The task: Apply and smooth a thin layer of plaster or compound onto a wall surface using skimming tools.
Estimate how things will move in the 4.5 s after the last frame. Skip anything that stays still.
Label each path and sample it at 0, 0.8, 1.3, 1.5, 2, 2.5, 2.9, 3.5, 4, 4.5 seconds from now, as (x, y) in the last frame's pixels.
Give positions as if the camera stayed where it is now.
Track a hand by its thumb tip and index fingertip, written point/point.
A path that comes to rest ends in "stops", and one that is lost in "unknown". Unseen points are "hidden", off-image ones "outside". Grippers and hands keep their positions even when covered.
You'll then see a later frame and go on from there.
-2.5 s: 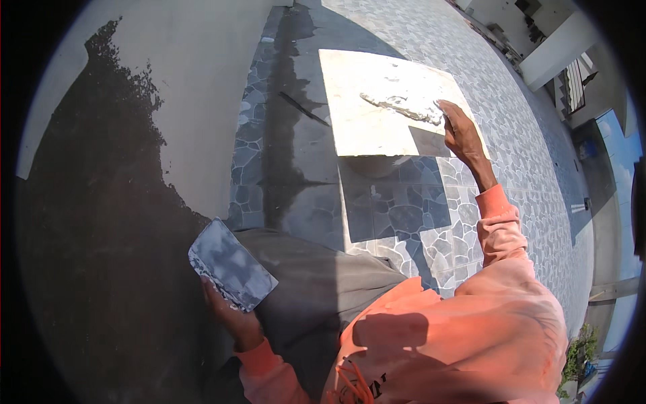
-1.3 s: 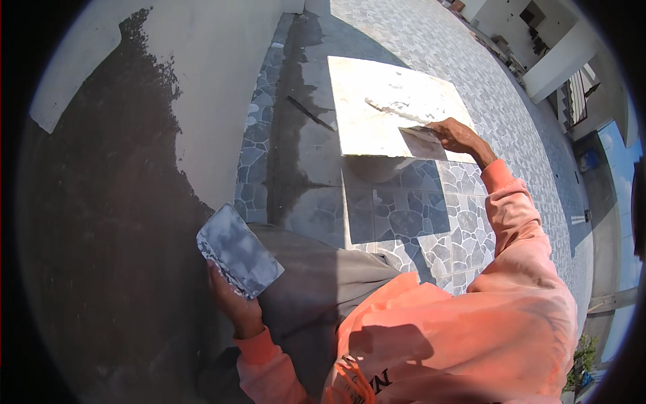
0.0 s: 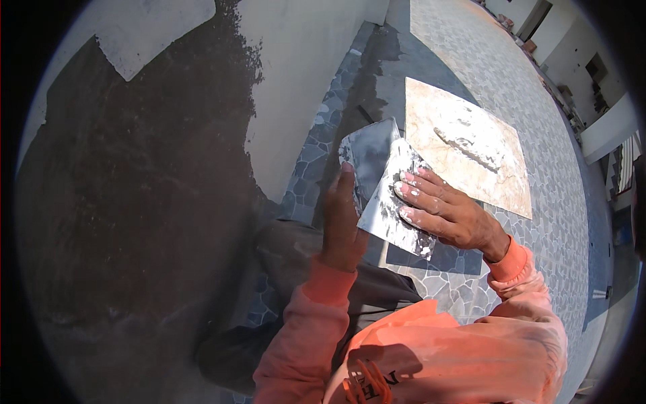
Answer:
metal skimming blade with a rounded corner: (367, 159) (352, 201) (344, 203) (348, 203) (351, 205) (392, 210) (354, 191) (328, 187) (315, 193) (339, 196)
shiny rectangular steel skimming blade: (401, 200) (453, 141) (431, 137) (432, 146) (441, 178) (438, 183) (390, 207) (457, 150) (452, 149) (445, 161)
left hand: (349, 168)/(371, 159) (317, 192)/(337, 184) (309, 196)/(326, 187) (315, 195)/(332, 187) (322, 199)/(336, 192) (369, 203)/(381, 202) (334, 196)/(351, 188) (294, 180)/(309, 167) (284, 188)/(300, 176) (311, 191)/(323, 181)
right hand: (424, 223)/(405, 210) (463, 149)/(462, 145) (444, 145)/(442, 139) (452, 154)/(444, 145) (465, 180)/(448, 167) (455, 183)/(446, 177) (418, 219)/(398, 209) (472, 167)/(465, 148) (468, 163)/(463, 155) (465, 166)/(456, 158)

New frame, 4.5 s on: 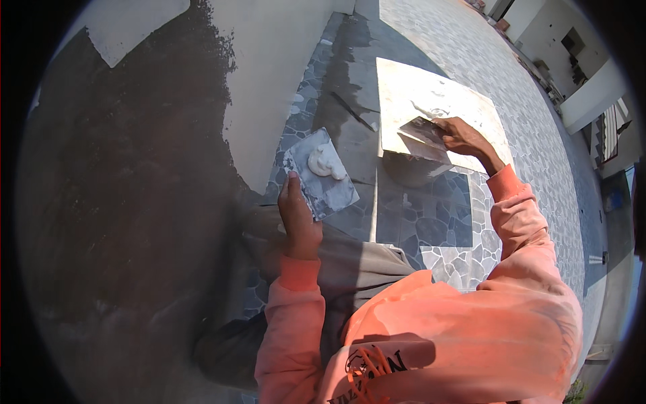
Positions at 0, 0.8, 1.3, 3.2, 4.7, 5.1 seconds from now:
metal skimming blade with a rounded corner: (320, 175) (290, 171) (242, 176) (259, 201) (227, 213) (242, 234)
shiny rectangular steel skimming blade: (424, 132) (321, 183) (351, 167) (289, 113) (45, 211) outside
left hand: (292, 172)/(303, 163) (273, 181)/(291, 166) (212, 187)/(220, 168) (262, 229)/(254, 214) (241, 246)/(229, 236) (235, 237)/(238, 240)
right hand: (444, 135)/(434, 129) (364, 195)/(326, 188) (364, 168)/(352, 156) (307, 109)/(301, 106) (98, 241)/(43, 195) outside

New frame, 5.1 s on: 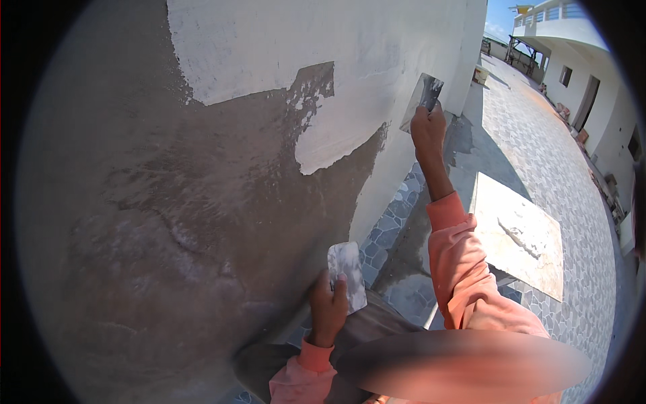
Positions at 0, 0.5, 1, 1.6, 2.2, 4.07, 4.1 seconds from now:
shiny rectangular steel skimming blade: (427, 96) (393, 82) (288, 160) (422, 118) (370, 147) (473, 247) (484, 242)
left hand: (341, 276)/(339, 280) (342, 276)/(338, 282) (338, 276)/(336, 277) (337, 274)/(337, 271) (335, 274)/(335, 267) (340, 294)/(338, 279) (337, 291)/(338, 277)
right hand: (422, 107)/(421, 105) (390, 106)/(396, 86) (305, 206)/(302, 159) (416, 134)/(415, 129) (363, 173)/(371, 146) (487, 259)/(482, 246) (496, 255)/(492, 242)

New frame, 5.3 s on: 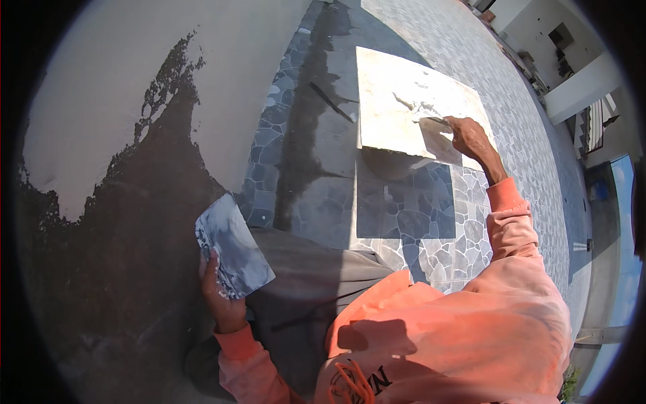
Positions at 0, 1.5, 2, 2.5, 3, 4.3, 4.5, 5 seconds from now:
metal skimming blade with a rounded corner: (234, 246) (240, 247) (244, 243) (309, 160) (284, 157) (275, 181) (261, 196) (247, 214)
shiny rectangular steel skimming blade: (436, 121) (411, 115) (435, 105) (404, 91) (322, 146) (303, 186) (293, 180) (270, 181)
left hand: (226, 265)/(218, 244) (216, 254)/(220, 236) (221, 248)/(224, 231) (282, 158)/(296, 150) (266, 156)/(281, 146) (270, 214)/(256, 187) (271, 230)/(255, 201) (245, 243)/(241, 222)
right hand: (455, 136)/(443, 124) (421, 118)/(418, 111) (443, 111)/(438, 108) (418, 113)/(416, 102) (347, 163)/(325, 148) (307, 174)/(297, 174) (297, 173)/(285, 174) (284, 174)/(267, 173)

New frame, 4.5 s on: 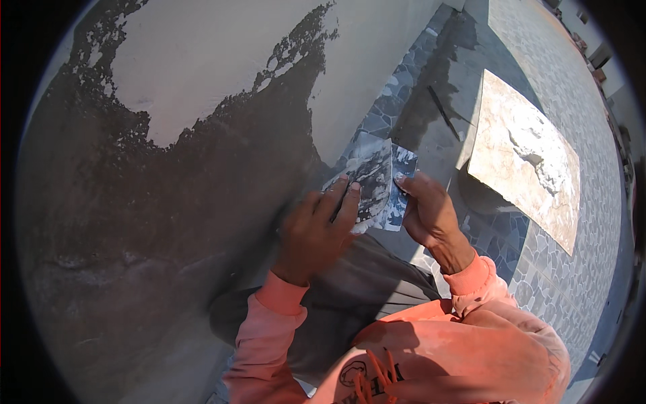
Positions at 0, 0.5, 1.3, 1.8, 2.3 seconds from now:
metal skimming blade with a rounded corner: (363, 187) (344, 198) (265, 201) (255, 228) (254, 225)
shiny rectangular steel skimming blade: (397, 182) (375, 175) (380, 148) (345, 191) (340, 184)
left hand: (359, 221)/(356, 189) (330, 223)/(336, 204) (251, 226)/(244, 206) (225, 244)/(223, 225) (223, 240)/(223, 222)
right hand: (403, 177)/(390, 173) (391, 173)/(375, 166) (403, 154)/(389, 139) (351, 190)/(351, 185) (345, 191)/(345, 189)

